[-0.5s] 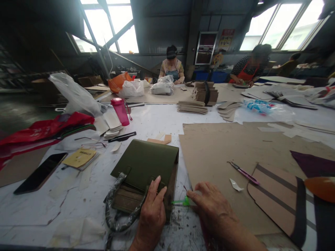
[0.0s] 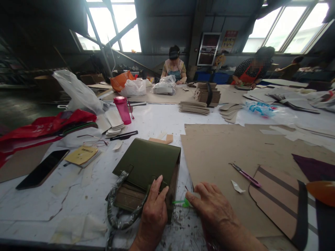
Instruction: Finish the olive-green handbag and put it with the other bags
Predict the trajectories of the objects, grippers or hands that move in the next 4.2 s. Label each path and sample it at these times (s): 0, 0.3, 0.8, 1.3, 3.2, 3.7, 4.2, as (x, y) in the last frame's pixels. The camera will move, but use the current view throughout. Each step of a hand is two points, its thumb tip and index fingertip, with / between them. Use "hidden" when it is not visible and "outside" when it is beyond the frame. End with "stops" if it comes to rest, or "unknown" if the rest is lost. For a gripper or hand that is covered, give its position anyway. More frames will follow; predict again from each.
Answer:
small clear squeeze bottle with green nozzle: (193, 204) (191, 199) (192, 203) (196, 201) (279, 180) stops
right hand: (194, 196)/(187, 196) (192, 195)/(186, 193) (192, 198)/(186, 194) (196, 201)/(189, 193) (279, 185)/(293, 176) (246, 195)/(240, 188) (247, 203)/(236, 197)

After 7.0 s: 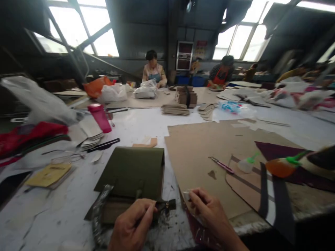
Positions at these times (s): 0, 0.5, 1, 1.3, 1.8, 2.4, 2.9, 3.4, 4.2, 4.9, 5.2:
small white wiping scrap: (186, 195) (176, 192) (169, 189) (166, 195) (163, 203) hidden hidden hidden hidden (160, 198) hidden
left hand: (150, 214)/(153, 218) (151, 206)/(163, 192) (154, 219)/(151, 228) (151, 216)/(150, 220) (147, 223)/(162, 222) (147, 222)/(153, 226) (147, 218)/(153, 226) (149, 216)/(153, 224) stops
right hand: (189, 192)/(187, 200) (179, 191)/(177, 197) (171, 186)/(169, 192) (168, 191)/(166, 196) (166, 198)/(164, 205) (162, 205)/(160, 206) (161, 206)/(159, 207) (162, 202)/(160, 201) (157, 198)/(157, 199) (161, 200)/(161, 203) (160, 198)/(158, 197)

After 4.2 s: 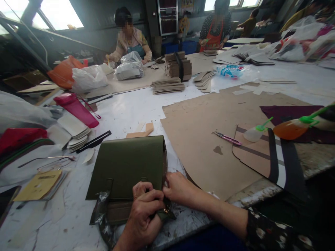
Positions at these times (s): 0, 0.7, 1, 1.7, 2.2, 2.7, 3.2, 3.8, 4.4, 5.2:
right hand: (163, 185)/(163, 185) (167, 187)/(168, 189) (166, 185)/(164, 184) (165, 188)/(164, 184) (164, 188)/(162, 183) (169, 170)/(168, 173) (167, 188)/(163, 186) (166, 190)/(163, 187) (165, 188)/(162, 184) (164, 189)/(161, 183)

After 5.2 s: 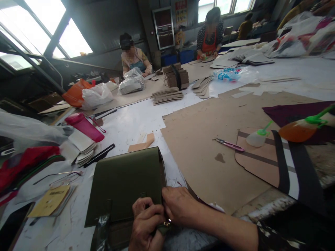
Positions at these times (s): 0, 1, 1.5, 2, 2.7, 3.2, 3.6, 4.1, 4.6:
olive-green handbag: (126, 193) (124, 196) (123, 197) (125, 196) (124, 195) (120, 198) (123, 198) stops
right hand: (166, 202)/(163, 196) (181, 181)/(180, 184) (167, 199)/(165, 198) (167, 202)/(164, 199) (166, 192)/(164, 194) (166, 193)/(163, 191) (166, 186)/(165, 184) (165, 191)/(165, 190) (166, 201)/(165, 202)

